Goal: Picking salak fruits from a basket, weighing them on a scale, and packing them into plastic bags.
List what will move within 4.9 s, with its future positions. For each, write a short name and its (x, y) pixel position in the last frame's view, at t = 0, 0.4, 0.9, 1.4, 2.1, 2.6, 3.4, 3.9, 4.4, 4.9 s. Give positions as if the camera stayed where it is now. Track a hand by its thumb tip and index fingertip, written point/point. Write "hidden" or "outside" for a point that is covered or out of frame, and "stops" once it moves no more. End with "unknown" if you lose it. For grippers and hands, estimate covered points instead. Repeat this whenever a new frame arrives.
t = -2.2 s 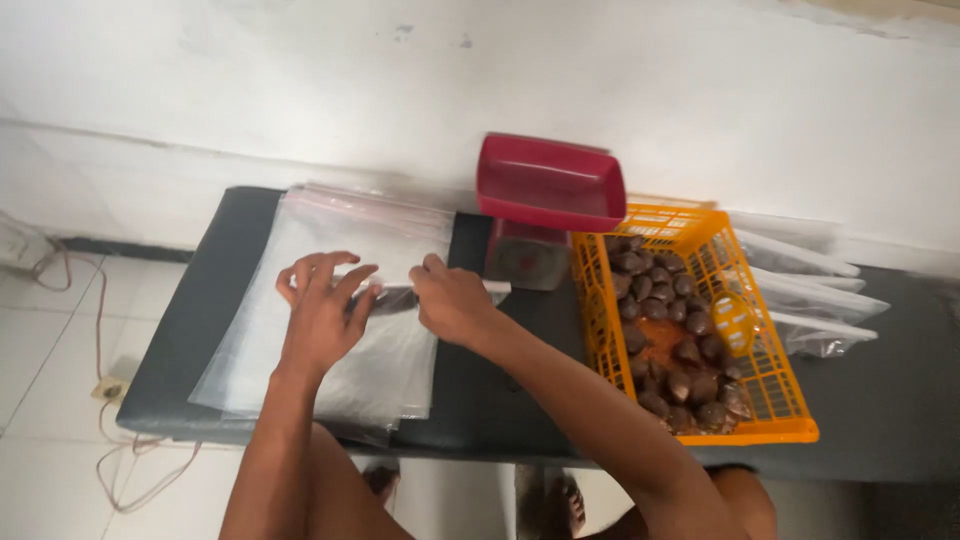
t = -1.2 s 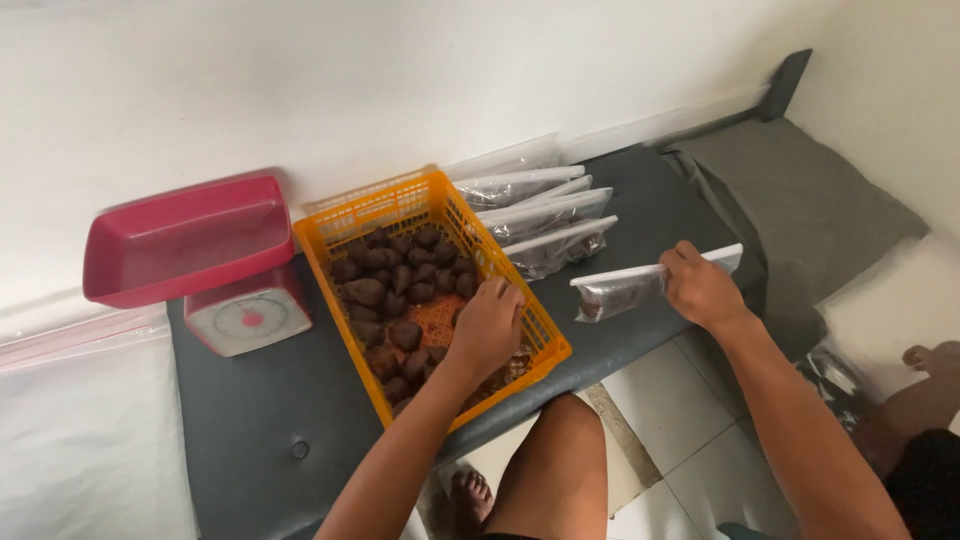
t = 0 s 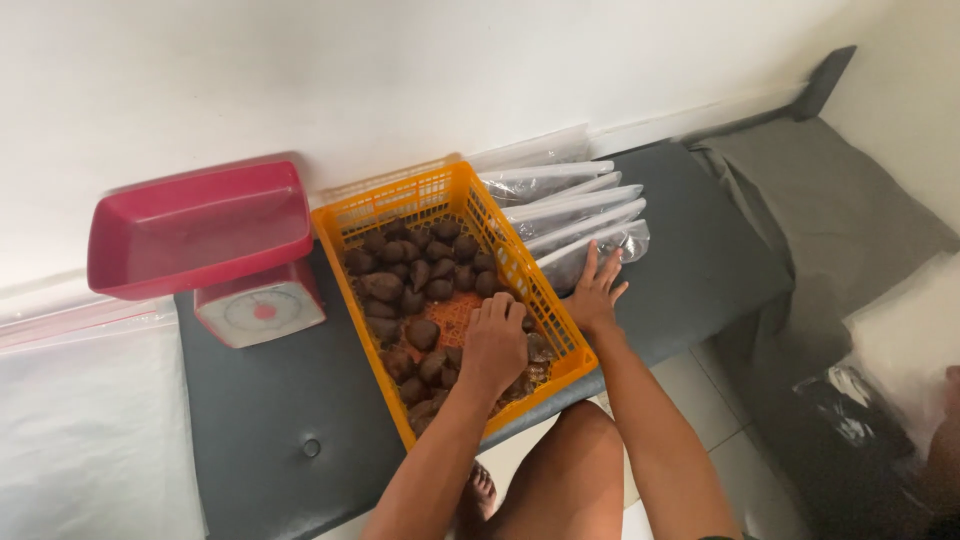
brown salak fruit: hidden hidden (478, 320) (478, 320) (478, 320) (480, 316) (473, 289) (437, 305) (366, 267) (314, 254)
left hand: (517, 326)/(521, 320) (510, 320)/(514, 316) (294, 354)/(293, 346) (210, 468)/(164, 455) (361, 360)/(354, 335) (424, 321)/(416, 313) (440, 329)/(432, 283) (445, 320)/(439, 286) (372, 272)/(368, 246) (326, 255)/(330, 229)
right hand: (539, 296)/(595, 241) (545, 299)/(599, 243) (548, 282)/(563, 244) (383, 329)/(387, 293) (504, 252)/(504, 241) (484, 305)/(490, 293) (492, 275)/(486, 280) (451, 290)/(437, 294) (503, 260)/(495, 280) (499, 265)/(490, 283)

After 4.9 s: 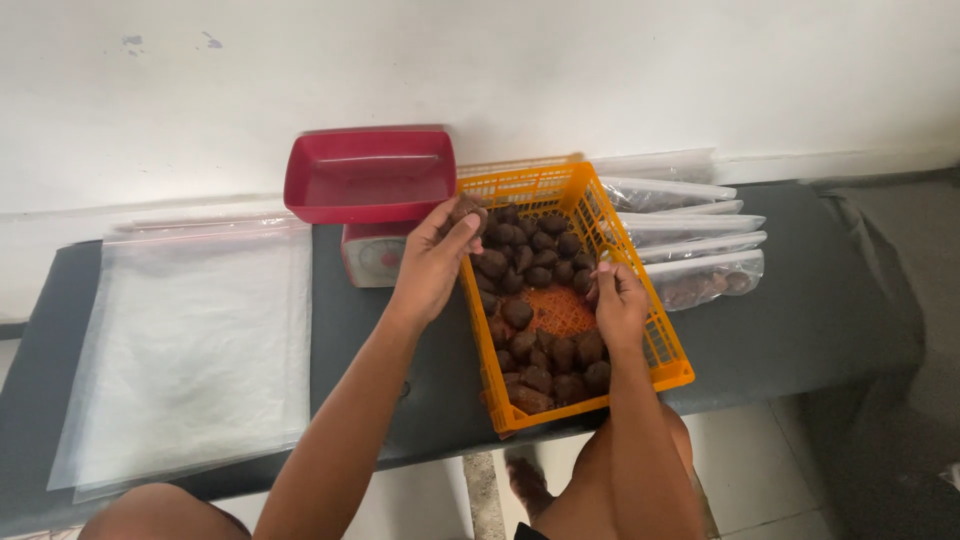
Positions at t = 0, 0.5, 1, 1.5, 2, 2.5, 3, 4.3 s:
brown salak fruit: (466, 212) (372, 171) (396, 174) stops
brown salak fruit: hidden hidden hidden hidden (545, 324) (544, 298) (539, 289) (528, 283)
left hand: (474, 216)/(477, 195) (381, 187)/(363, 165) (483, 200)/(483, 190) (520, 309)/(516, 304) (517, 306)/(517, 298) (541, 315)/(533, 289) (543, 307)/(525, 280) (534, 298)/(517, 274)
right hand: (605, 265)/(592, 281) (587, 272)/(578, 283) (595, 278)/(581, 273) (549, 338)/(553, 327) (554, 325)/(550, 314) (562, 294)/(557, 289) (584, 278)/(574, 288) (628, 274)/(604, 279)

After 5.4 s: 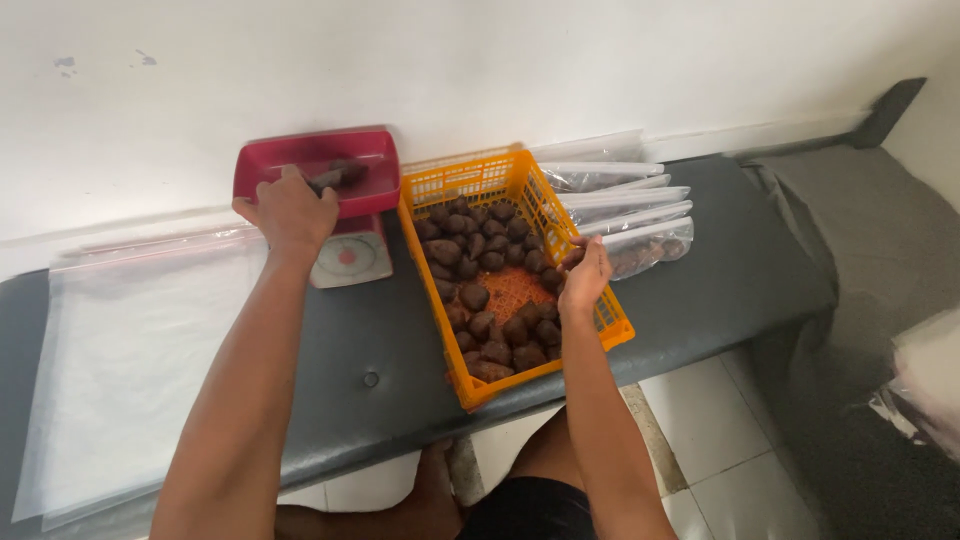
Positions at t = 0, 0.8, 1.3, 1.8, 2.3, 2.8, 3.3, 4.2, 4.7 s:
brown salak fruit: (322, 180) (300, 188) stops
brown salak fruit: hidden hidden (513, 280) (498, 273) (370, 160) (345, 191) stops
brown salak fruit: hidden hidden hidden hidden hidden hidden hidden (506, 299) (502, 271)
left hand: (326, 192)/(303, 188) (480, 287)/(469, 282) (503, 298)/(488, 267) (500, 291)/(492, 260) (382, 184)/(353, 154) (337, 193)/(320, 178) (491, 288)/(486, 284) (482, 325)/(474, 314) (495, 290)/(489, 265)
right hand: (596, 239)/(571, 240) (527, 306)/(527, 304) (526, 265)/(528, 258) (532, 249)/(530, 257) (522, 256)/(523, 262) (520, 260)/(518, 264) (521, 280)/(522, 272) (515, 285)/(516, 278) (528, 248)/(512, 260)

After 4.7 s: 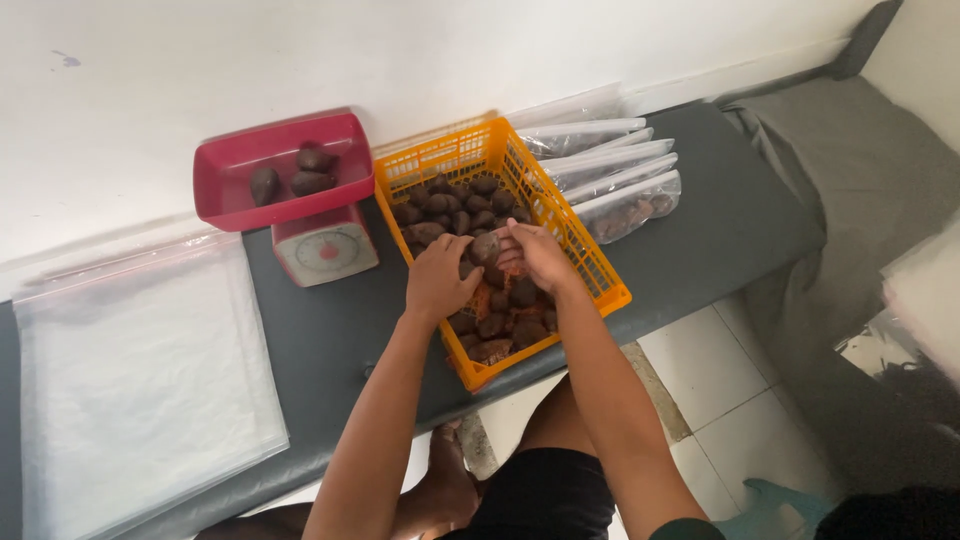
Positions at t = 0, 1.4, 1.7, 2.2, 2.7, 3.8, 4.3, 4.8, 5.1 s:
brown salak fruit: (485, 247) (268, 152) (272, 160) (277, 173) stops
brown salak fruit: hidden hidden hidden hidden (497, 265) (251, 178) (240, 187) (253, 188) (247, 204)
left hand: (480, 268)/(471, 242) (286, 158)/(261, 164) (282, 151)/(255, 128) (465, 297)/(462, 297) (473, 286)/(467, 278) (275, 188)/(233, 163) (237, 188)/(238, 166) (247, 181)/(252, 174) (192, 261)/(194, 255)
right hand: (509, 220)/(494, 234) (486, 253)/(486, 250) (488, 253)/(485, 250) (512, 247)/(508, 241) (496, 280)/(495, 257) (485, 259)/(485, 260) stops

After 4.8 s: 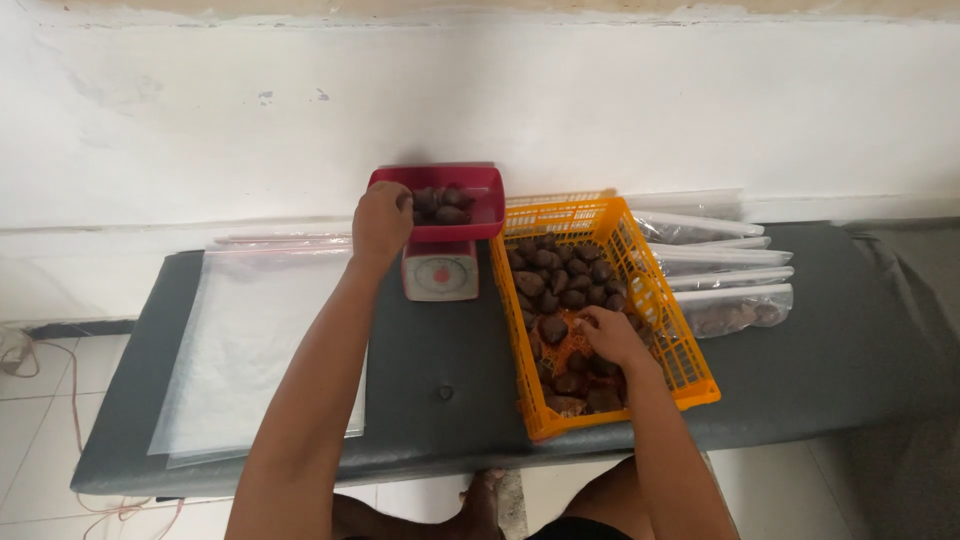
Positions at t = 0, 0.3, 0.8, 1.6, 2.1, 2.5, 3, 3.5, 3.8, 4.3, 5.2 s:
empty clear zip bag: (262, 345) (262, 345) (262, 345) (276, 340) (262, 350) (148, 408) (230, 392) (314, 331) (313, 356) (311, 362) (305, 356)
left hand: (404, 200)/(409, 196) (351, 252)/(354, 247) (289, 465)/(299, 437) (309, 433)/(305, 431) (251, 412)/(256, 405) (42, 427)/(72, 414) (188, 252)/(200, 251) (364, 371)/(356, 339) (357, 452)/(356, 434) (355, 427)/(356, 423) (264, 450)/(259, 451)
right hand: (577, 320)/(577, 318) (583, 320)/(581, 315) (620, 297)/(614, 301) (600, 307)/(600, 311) (601, 297)/(597, 300) (406, 386)/(417, 309) (394, 428)/(391, 435) (414, 398)/(410, 404) (413, 398)/(413, 400) (391, 415)/(394, 406) (426, 378)/(423, 369)

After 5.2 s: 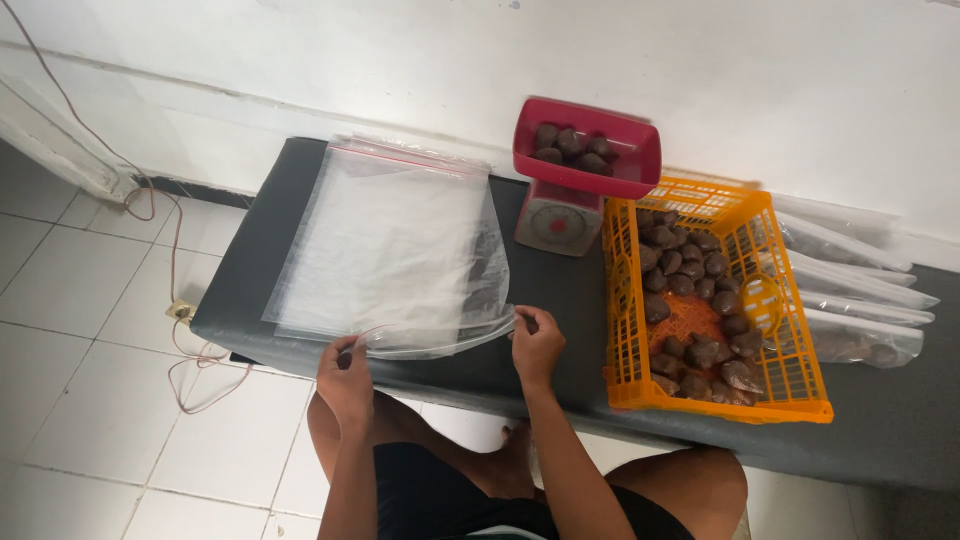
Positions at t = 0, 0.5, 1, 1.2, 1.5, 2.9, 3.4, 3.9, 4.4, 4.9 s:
empty clear zip bag: (417, 267) (424, 268) (433, 280) (435, 276) (435, 263) (436, 289) (440, 274) (440, 271) (437, 275) (446, 294)
left hand: (362, 343)/(357, 342) (380, 339)/(386, 338) (374, 361)/(368, 341) (377, 352)/(365, 328) (361, 333)/(354, 313) (362, 347)/(352, 333) (367, 340)/(355, 326) (381, 353)/(369, 345) (388, 345)/(380, 343) (374, 365)/(360, 337)
right hand: (518, 319)/(516, 310) (513, 314)/(514, 301) (526, 330)/(530, 301) (524, 324)/(529, 296) (528, 315)/(524, 302) (540, 320)/(541, 299) (534, 316)/(534, 303) (531, 323)/(532, 318) (525, 323)/(530, 305) (541, 338)/(540, 305)

